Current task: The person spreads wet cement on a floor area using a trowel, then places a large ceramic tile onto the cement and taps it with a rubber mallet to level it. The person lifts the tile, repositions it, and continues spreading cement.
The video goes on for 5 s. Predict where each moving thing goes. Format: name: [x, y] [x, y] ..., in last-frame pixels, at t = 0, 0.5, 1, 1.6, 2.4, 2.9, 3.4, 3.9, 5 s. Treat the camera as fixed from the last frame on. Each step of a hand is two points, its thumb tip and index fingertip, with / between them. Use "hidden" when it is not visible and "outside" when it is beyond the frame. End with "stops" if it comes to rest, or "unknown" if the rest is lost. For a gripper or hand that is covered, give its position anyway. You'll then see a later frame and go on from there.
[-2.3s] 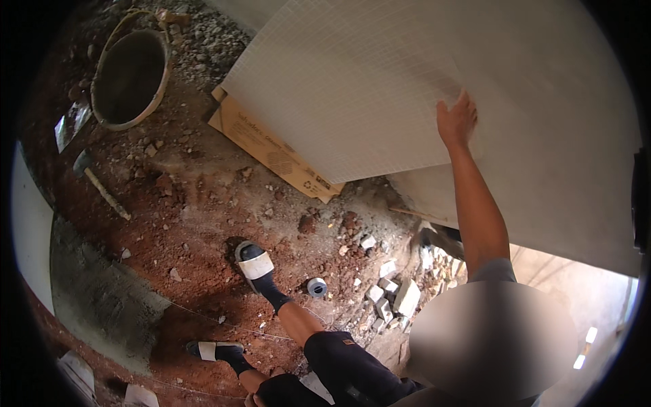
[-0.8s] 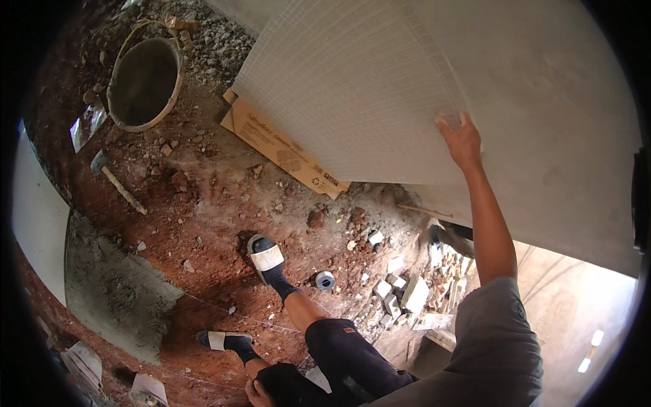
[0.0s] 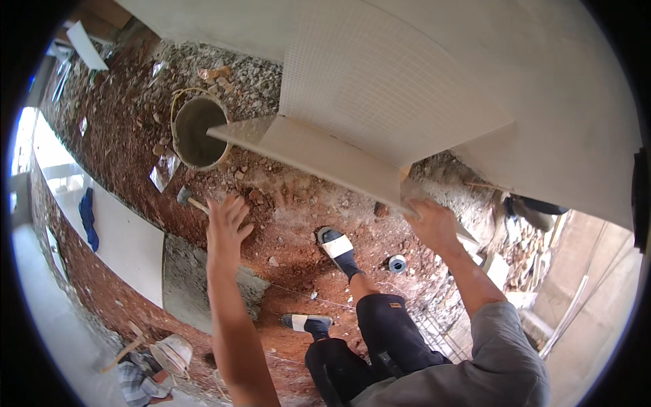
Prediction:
large white ceramic tile: [336, 163] [341, 218] [378, 249] [403, 263] [408, 285] [261, 301] [208, 287] [213, 281] [216, 281]
left hand: [208, 201]/[231, 198] [240, 223]/[253, 223] [343, 313]/[349, 298] [285, 219]/[273, 227] [303, 275]/[296, 288] [244, 379]/[256, 381] [229, 352]/[240, 351] [228, 343]/[238, 343] [227, 342]/[234, 342]
right hand: [405, 218]/[410, 202] [424, 276]/[423, 257] [436, 303]/[419, 302] [481, 294]/[470, 295] [507, 310]/[501, 310] [331, 308]/[346, 298] [193, 256]/[204, 249] [226, 246]/[230, 242] [227, 254]/[231, 251]

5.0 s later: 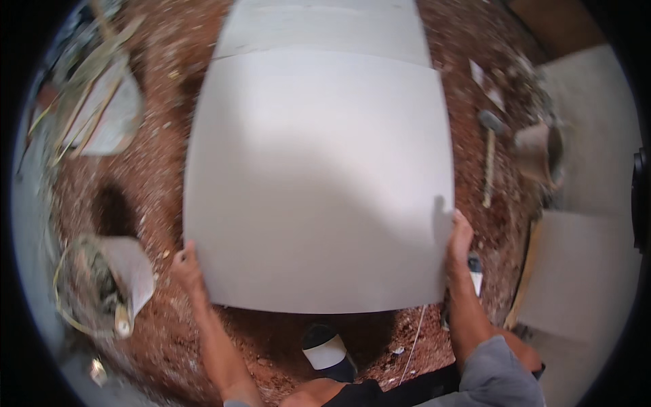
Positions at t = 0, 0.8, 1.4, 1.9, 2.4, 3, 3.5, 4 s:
rubber mallet with wooden handle: [490, 155] [490, 155] [490, 155] [490, 155] [493, 149] [434, 127] [332, 157] [284, 208]
left hand: [189, 241]/[189, 251] [186, 239]/[189, 255] [183, 231]/[162, 231] [327, 182]/[301, 144] unknown
right hand: [459, 213]/[449, 214] [434, 216]/[433, 218] [446, 211]/[456, 202] [365, 161]/[379, 135] [489, 177]/[500, 177] [421, 170]/[422, 168] [355, 200]/[363, 202] [307, 234]/[320, 231]

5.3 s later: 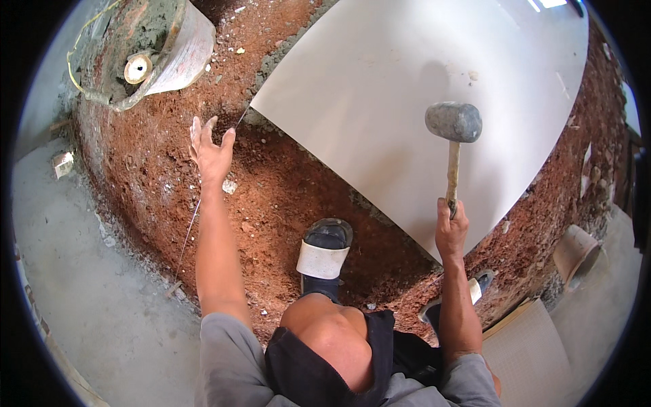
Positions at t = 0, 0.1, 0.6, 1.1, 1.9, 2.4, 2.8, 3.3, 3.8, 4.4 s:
rubber mallet with wooden handle: [453, 161] [453, 161] [454, 170] [517, 190] [522, 143] [563, 132] [545, 99] [518, 28] [501, 32] [499, 68]
left hand: [229, 131]/[215, 120] [229, 130]/[211, 118] [405, 141]/[414, 92] unknown
right hand: [441, 200]/[443, 208] [441, 201]/[443, 207] [435, 211]/[445, 214] [496, 230]/[499, 232] [499, 176]/[500, 178] [532, 167]/[528, 166] [516, 126]/[511, 131] [505, 72]/[506, 85] [492, 73]/[493, 85] [495, 119]/[493, 135]

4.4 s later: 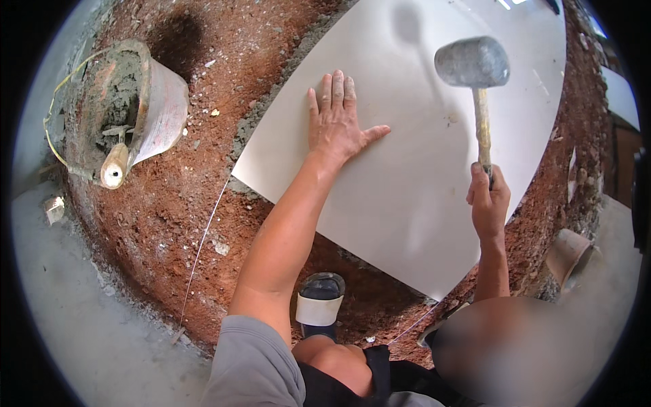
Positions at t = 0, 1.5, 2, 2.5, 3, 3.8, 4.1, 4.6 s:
rubber mallet with wooden handle: [480, 114] [481, 226] [511, 130] [472, 100] [472, 158] [462, 122] [515, 284] [489, 315]
left hand: [388, 130]/[347, 77] [243, 199]/[226, 190] [416, 162]/[400, 101] [409, 162]/[399, 101] [359, 129]/[319, 79] [353, 127]/[306, 80] [327, 140]/[302, 103] [308, 156]/[288, 125]
right hand: [477, 166]/[474, 181] [455, 252]/[452, 253] [476, 178]/[474, 179] [459, 148]/[461, 156] [452, 204]/[454, 205] [459, 176]/[466, 182] [497, 306]/[506, 304] [464, 328]/[468, 332]

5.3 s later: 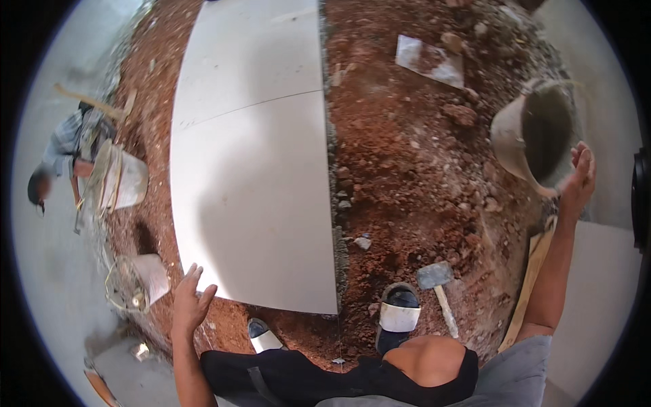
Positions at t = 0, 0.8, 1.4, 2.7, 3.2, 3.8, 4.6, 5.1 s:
large white ceramic tile: [254, 203] [254, 203] [268, 202] [267, 203] [266, 206] [264, 224] [251, 160] [235, 106]
left hand: [210, 290]/[196, 271] [225, 313]/[227, 314] [195, 280]/[200, 285] [191, 257]/[194, 268] [187, 260]/[194, 270] [183, 283]/[189, 289] [111, 322]/[109, 302] unknown
right hand: [582, 153]/[575, 143] [346, 288]/[355, 282] [329, 303]/[349, 313] [345, 286]/[356, 291] [347, 275]/[363, 277] [362, 241]/[367, 250] [481, 138]/[456, 155] [449, 129]/[427, 155]

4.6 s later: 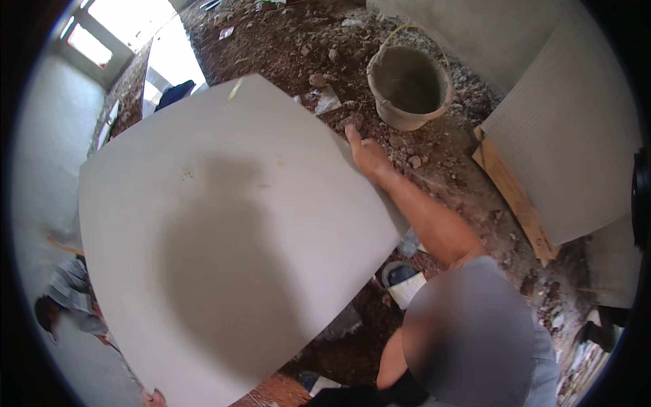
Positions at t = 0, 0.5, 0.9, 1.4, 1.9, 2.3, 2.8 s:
large white ceramic tile: [224, 239] [206, 206] [209, 199] [237, 124] [393, 64] [356, 77] [363, 85]
right hand: [347, 125]/[353, 151] [345, 141]/[348, 170] [343, 147]/[349, 174] [367, 159]/[354, 101] [423, 80]/[412, 78] [444, 55]/[454, 53] [451, 71]/[449, 45]

